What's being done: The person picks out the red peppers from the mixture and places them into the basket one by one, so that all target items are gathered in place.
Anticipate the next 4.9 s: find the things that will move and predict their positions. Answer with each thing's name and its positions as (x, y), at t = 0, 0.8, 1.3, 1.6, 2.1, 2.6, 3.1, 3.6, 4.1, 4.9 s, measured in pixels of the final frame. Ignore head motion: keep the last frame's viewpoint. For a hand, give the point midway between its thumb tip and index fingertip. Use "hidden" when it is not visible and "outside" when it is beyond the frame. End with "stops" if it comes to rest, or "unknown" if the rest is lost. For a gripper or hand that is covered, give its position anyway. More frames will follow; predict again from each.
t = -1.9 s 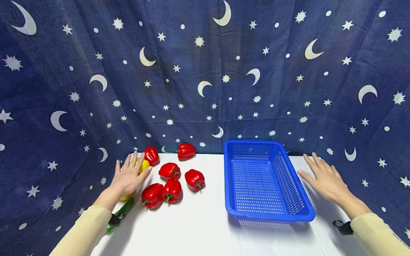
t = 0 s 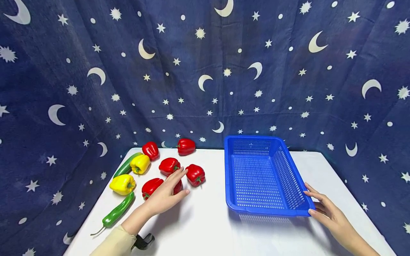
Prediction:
red bell pepper: (195, 175) (195, 175) (195, 175) (195, 175) (195, 174) (196, 174) (196, 173) (199, 173) (200, 172) (220, 148)
left hand: (189, 182) (193, 168) (194, 168) (196, 170) (196, 172) (197, 171) (199, 172) (202, 172) (203, 169) (220, 147)

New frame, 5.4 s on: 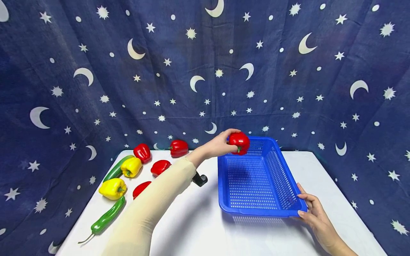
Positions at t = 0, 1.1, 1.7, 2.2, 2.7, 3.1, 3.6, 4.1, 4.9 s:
red bell pepper: (239, 144) (262, 148) (259, 158) (259, 161) (261, 161) stops
left hand: (241, 142) (263, 147) (259, 157) (259, 160) (260, 159) (261, 158) (262, 158) (260, 157) (252, 136)

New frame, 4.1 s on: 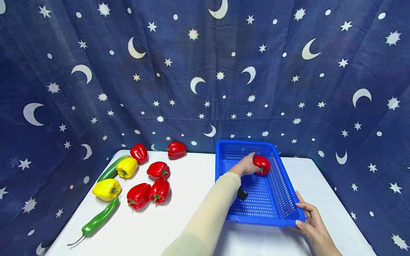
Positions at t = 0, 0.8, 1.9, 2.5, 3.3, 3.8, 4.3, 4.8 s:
red bell pepper: (160, 191) (160, 191) (160, 191) (160, 191) (160, 191) (161, 192) (165, 191) (170, 191)
left hand: (259, 162) (252, 140) (203, 140) (177, 163) (159, 190) (160, 191) (166, 191) (172, 190)

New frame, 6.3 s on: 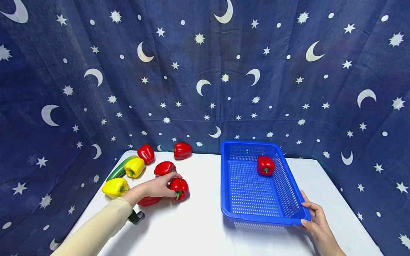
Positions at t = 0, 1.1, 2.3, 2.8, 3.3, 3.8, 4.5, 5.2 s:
red bell pepper: (178, 188) (187, 173) (223, 156) (236, 155) (250, 152) (256, 153) (250, 159) (250, 163)
left hand: (180, 190) (188, 171) (224, 154) (237, 153) (253, 151) (257, 152) (253, 158) (251, 162)

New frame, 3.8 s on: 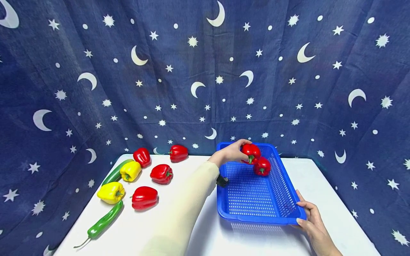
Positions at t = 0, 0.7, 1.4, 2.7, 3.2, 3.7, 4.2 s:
red bell pepper: (251, 154) (246, 159) (245, 164) stops
left hand: (253, 153) (249, 159) (246, 162) stops

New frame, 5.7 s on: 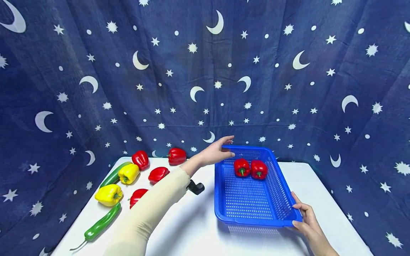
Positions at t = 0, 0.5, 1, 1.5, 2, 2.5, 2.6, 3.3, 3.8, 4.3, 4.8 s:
red bell pepper: (158, 175) (158, 175) (158, 175) (158, 175) (158, 175) (161, 176) (161, 176) (165, 177) (166, 177) (166, 177) (167, 173)
left hand: (236, 146) (216, 156) (190, 158) (168, 162) (159, 171) (158, 173) (157, 174) (164, 175) (165, 177) (166, 176) (168, 171)

